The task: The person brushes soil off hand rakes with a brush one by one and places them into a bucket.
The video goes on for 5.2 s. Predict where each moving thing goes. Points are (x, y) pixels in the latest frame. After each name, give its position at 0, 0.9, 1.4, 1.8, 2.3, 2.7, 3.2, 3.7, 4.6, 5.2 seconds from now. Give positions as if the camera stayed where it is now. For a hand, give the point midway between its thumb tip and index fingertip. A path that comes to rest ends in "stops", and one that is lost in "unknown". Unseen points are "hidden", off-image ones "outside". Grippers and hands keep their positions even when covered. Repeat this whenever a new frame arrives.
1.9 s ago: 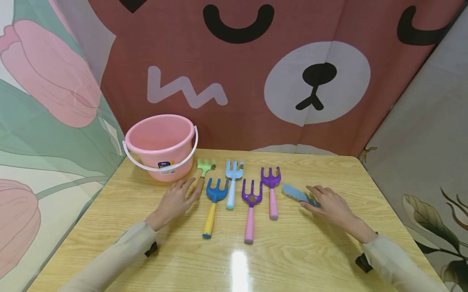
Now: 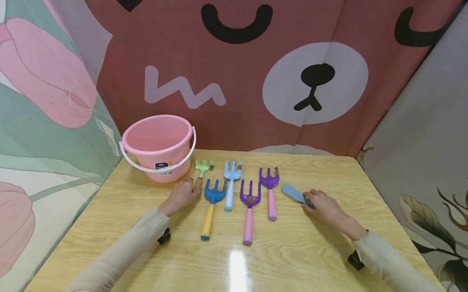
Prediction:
light blue brush: (301, 197) (302, 197) (302, 196) (303, 195) (303, 191) (300, 190) (296, 189) (290, 188) (278, 185) (270, 182)
left hand: (198, 187) (198, 188) (198, 189) (199, 190) (198, 190) (196, 189) (196, 187) (199, 186) (205, 186) (207, 188)
right hand: (305, 201) (308, 202) (308, 201) (308, 197) (308, 194) (305, 192) (300, 191) (291, 190) (280, 189) (272, 185)

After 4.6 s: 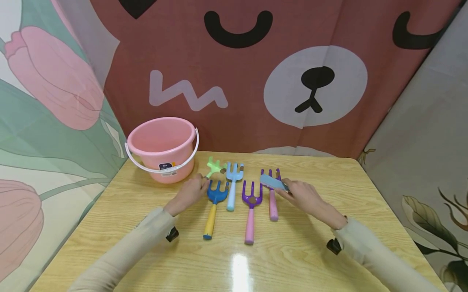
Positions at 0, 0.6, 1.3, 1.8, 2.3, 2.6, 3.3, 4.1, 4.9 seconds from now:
light blue brush: (279, 185) (271, 183) (259, 180) (250, 180) (239, 177) (240, 180) (245, 181) (248, 183) (248, 185)
right hand: (282, 189) (273, 186) (261, 182) (254, 182) (242, 181) (243, 182) (249, 185) (252, 191) (252, 191)

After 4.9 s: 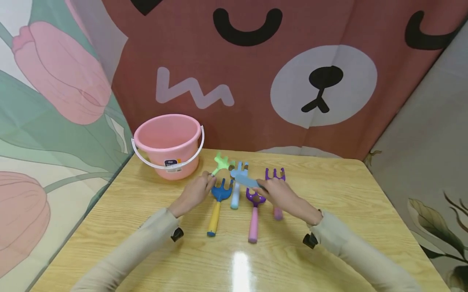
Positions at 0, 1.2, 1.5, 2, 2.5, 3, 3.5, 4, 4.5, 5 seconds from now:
right hand: (257, 190) (255, 188) (256, 186) (256, 189) (253, 179) (254, 181) (263, 185) (265, 189) stops

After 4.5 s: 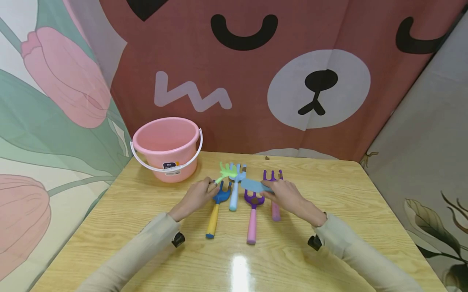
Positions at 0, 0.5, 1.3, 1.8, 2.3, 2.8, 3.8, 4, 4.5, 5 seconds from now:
green hand rake with wooden handle: (218, 180) (216, 179) (220, 178) (226, 181) (226, 179) (223, 178) (212, 153) (209, 147) (196, 129) (181, 127)
light blue brush: (260, 187) (259, 188) (256, 176) (238, 170) (243, 166) (250, 168) (257, 170) stops
left hand: (218, 188) (218, 185) (222, 184) (229, 189) (230, 187) (227, 186) (216, 160) (213, 153) (198, 137) (187, 130)
right hand: (263, 189) (261, 190) (258, 178) (242, 170) (248, 166) (254, 169) (260, 171) stops

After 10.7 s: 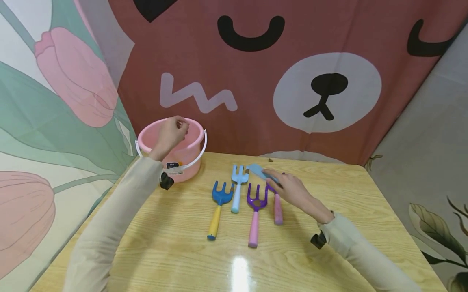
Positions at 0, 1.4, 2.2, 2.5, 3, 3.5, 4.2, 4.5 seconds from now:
left hand: (189, 124) (205, 163) (211, 197) (215, 204) (218, 214) (217, 219) (219, 217) (217, 214)

